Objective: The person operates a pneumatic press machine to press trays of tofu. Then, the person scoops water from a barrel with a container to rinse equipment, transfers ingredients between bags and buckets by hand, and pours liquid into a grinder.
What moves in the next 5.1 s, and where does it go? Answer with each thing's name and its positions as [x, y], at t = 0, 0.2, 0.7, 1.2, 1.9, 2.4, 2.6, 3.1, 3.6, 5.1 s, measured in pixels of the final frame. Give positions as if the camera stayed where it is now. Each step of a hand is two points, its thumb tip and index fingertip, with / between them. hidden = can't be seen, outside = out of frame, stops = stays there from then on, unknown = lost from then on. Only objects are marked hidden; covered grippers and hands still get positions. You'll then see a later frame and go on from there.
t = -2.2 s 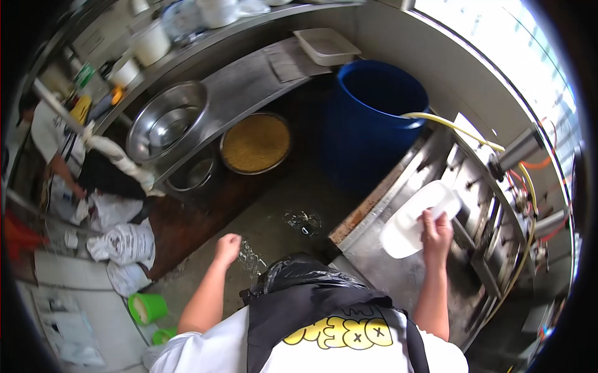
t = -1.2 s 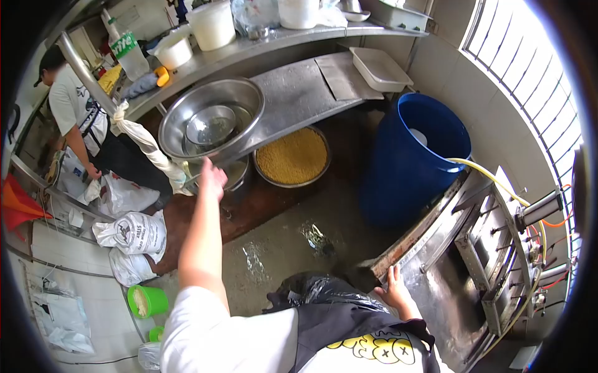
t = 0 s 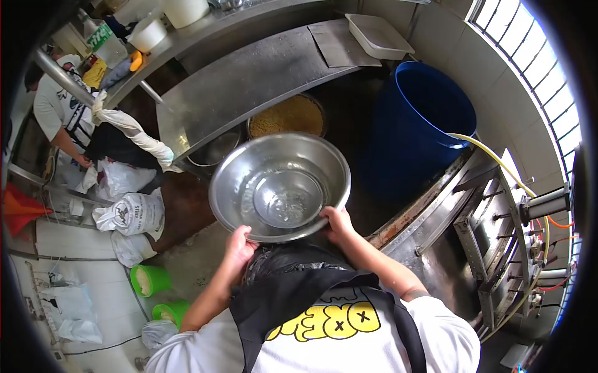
large steel basin with small bowl: [280, 186] [293, 204] [287, 163] [244, 139] [223, 150] [217, 148] stops
left hand: [248, 224]/[248, 224] [260, 230]/[262, 231] [255, 185]/[258, 185] [212, 156]/[213, 155] [207, 158]/[209, 157] [208, 156]/[212, 164] [244, 197]/[237, 201] [301, 261]/[295, 254] [355, 294]/[358, 288] [423, 297]/[419, 267]
right hand: [323, 210]/[325, 198] [327, 231]/[332, 225] [314, 189]/[319, 186] [259, 138]/[265, 135] [233, 115]/[234, 103] [286, 225]/[293, 223] [314, 277]/[324, 273] [327, 360]/[331, 360] [358, 359]/[359, 357] [540, 304]/[542, 304]

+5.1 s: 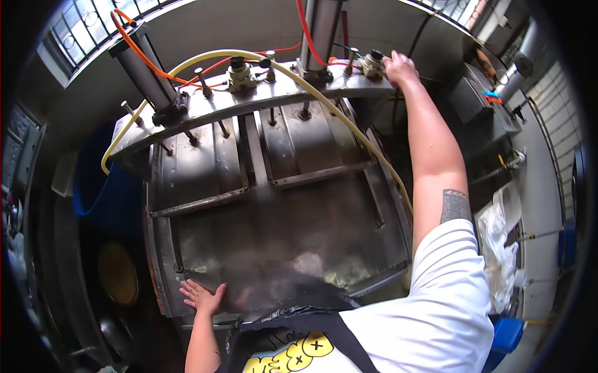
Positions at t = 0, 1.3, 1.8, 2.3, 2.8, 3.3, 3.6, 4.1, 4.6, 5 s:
steel tray of tofu: [318, 163] [318, 163] [313, 159] [320, 249] [327, 292] [332, 267] [339, 262] [346, 254] [341, 254] [347, 286]
left hand: [225, 284]/[186, 279] [225, 283]/[185, 279] [225, 285]/[185, 280] [224, 288]/[185, 282] [232, 309]/[208, 296] [270, 332]/[258, 321] [325, 309]/[313, 294] [330, 273]/[306, 253] [284, 262]/[273, 266] [303, 305]/[298, 317]
right hand: [384, 57]/[389, 52] [365, 90]/[365, 92] [305, 175]/[306, 171] [331, 306]/[330, 304] [330, 332]/[336, 331] [334, 293]/[338, 263] [343, 289]/[344, 259] [386, 256]/[392, 231] [384, 251]/[392, 233] [393, 265]/[394, 249]

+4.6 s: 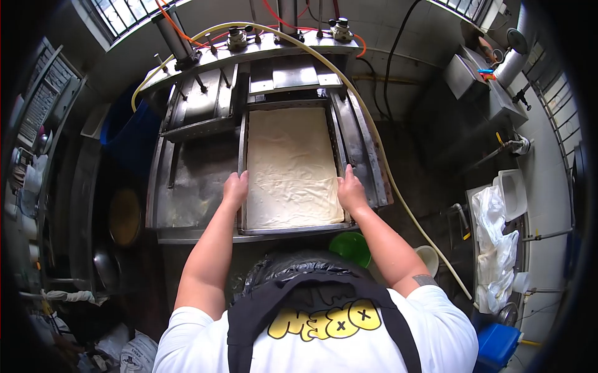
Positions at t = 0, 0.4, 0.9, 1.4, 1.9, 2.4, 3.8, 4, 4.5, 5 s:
steel tray of tofu: [292, 166] [289, 189] [274, 182] [281, 180] [300, 163] [301, 161] [297, 113] [297, 112] [298, 112] [291, 110]
valve lever with black knob: [339, 23] [339, 23] [339, 23] [339, 23] [339, 23] [339, 23] [339, 23] [339, 23] [341, 27] [355, 24]
left hand: [245, 170]/[238, 177] [247, 200]/[243, 216] [244, 178]/[236, 195] [236, 179]/[235, 195] [254, 176]/[247, 185] [256, 168]/[250, 176] [255, 101]/[252, 102] [268, 104]/[272, 109] [274, 106]/[279, 106] [289, 141]/[293, 139]
right hand: [339, 177]/[350, 163] [348, 192]/[351, 178] [323, 198]/[325, 189] [337, 183]/[339, 172] [347, 171]/[356, 157] [347, 162]/[356, 150] [336, 97]/[339, 99] [339, 50]/[340, 46] [335, 21]/[343, 19] [356, 28]/[369, 22]

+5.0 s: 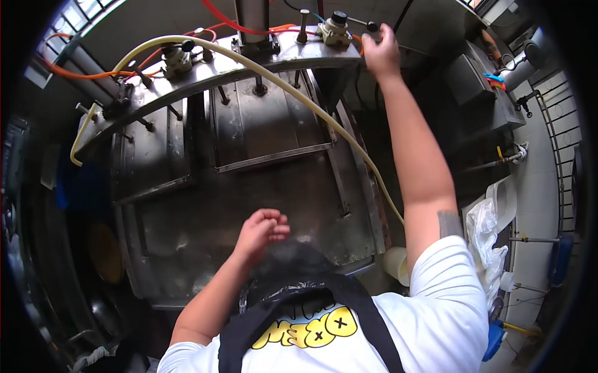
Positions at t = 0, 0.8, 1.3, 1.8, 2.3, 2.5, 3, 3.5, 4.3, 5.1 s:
steel tray of tofu: [152, 189] [152, 189] [152, 189] [152, 189] [152, 189] [152, 189] [152, 189] [152, 189] [121, 229] [222, 257]
valve lever with black knob: [179, 48] [179, 48] [179, 48] [179, 48] [179, 48] [171, 55] [203, 34] hidden hidden hidden
left hand: [274, 219]/[279, 213] [250, 337]/[250, 334] [192, 368]/[191, 364] [176, 366]/[173, 361] [149, 347]/[147, 343] [136, 333]/[135, 330] [127, 318]/[128, 316] [109, 309]/[110, 305] [110, 342]/[112, 337] [129, 340]/[128, 331]
right hand: [363, 31]/[384, 22] [317, 302]/[313, 281] [233, 331]/[232, 316] [188, 347]/[187, 338] [127, 270]/[128, 264] [147, 85]/[151, 77] [175, 42]/[188, 33] [143, 116]/[160, 105] [111, 288]/[111, 273] [235, 333]/[244, 324]

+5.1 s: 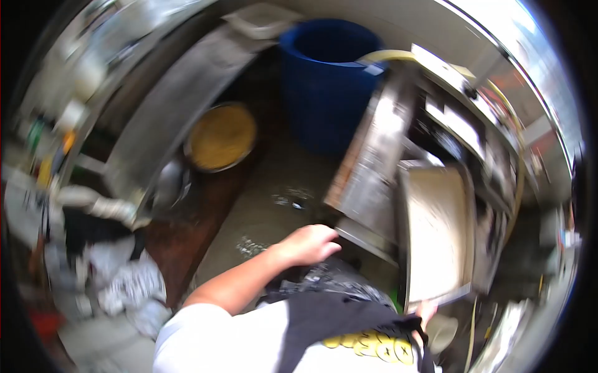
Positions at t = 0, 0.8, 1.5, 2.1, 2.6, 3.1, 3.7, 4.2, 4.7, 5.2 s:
steel tray of tofu: [437, 231] [425, 232] [421, 213] [427, 193] [425, 162] [434, 156] [435, 149] stops
left hand: [337, 246]/[335, 235] [395, 256]/[389, 253] [391, 223]/[381, 216] [411, 165]/[402, 175] [416, 100]/[414, 105] [427, 127]/[422, 133] [432, 138]/[431, 140] [437, 208]/[433, 214] [426, 269]/[417, 264] [283, 256]/[279, 257]
right hand: [426, 292]/[431, 288] [449, 271]/[460, 268] [451, 267]/[458, 257] [467, 220]/[463, 223] [474, 147]/[470, 148] [507, 116]/[516, 120] [517, 124]/[518, 123] [452, 266]/[449, 267] [468, 265]/[466, 265] [347, 231]/[350, 229]

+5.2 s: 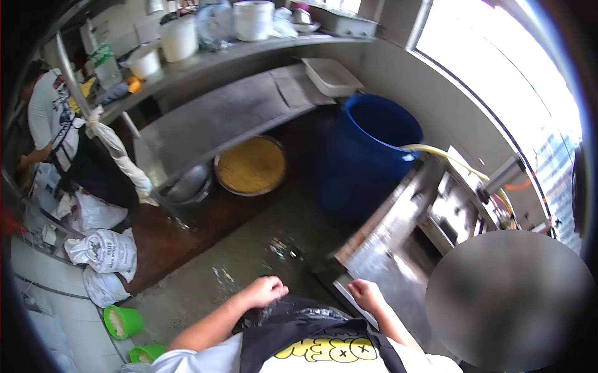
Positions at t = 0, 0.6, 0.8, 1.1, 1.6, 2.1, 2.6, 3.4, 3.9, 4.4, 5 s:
white plastic jug scoop: hidden hidden hidden hidden [367, 176] [367, 176] [367, 176] [355, 168] [346, 170] [381, 124] [410, 81]
left hand: [287, 289]/[281, 289] [222, 263]/[225, 267] [233, 206]/[235, 208] [262, 181]/[272, 189] [342, 107]/[338, 109] [373, 149]/[367, 148] [381, 184]/[378, 184] [362, 178]/[358, 183] [362, 173]/[358, 172] [392, 121]/[390, 119] [438, 76]/[433, 69]
right hand: [349, 286]/[351, 285] [302, 240]/[308, 241] [327, 177]/[331, 175] [383, 122]/[387, 122] [388, 120]/[388, 123] [393, 125]/[394, 126] [393, 130]/[396, 130] [393, 131]/[395, 132] [396, 129]/[398, 130] stops

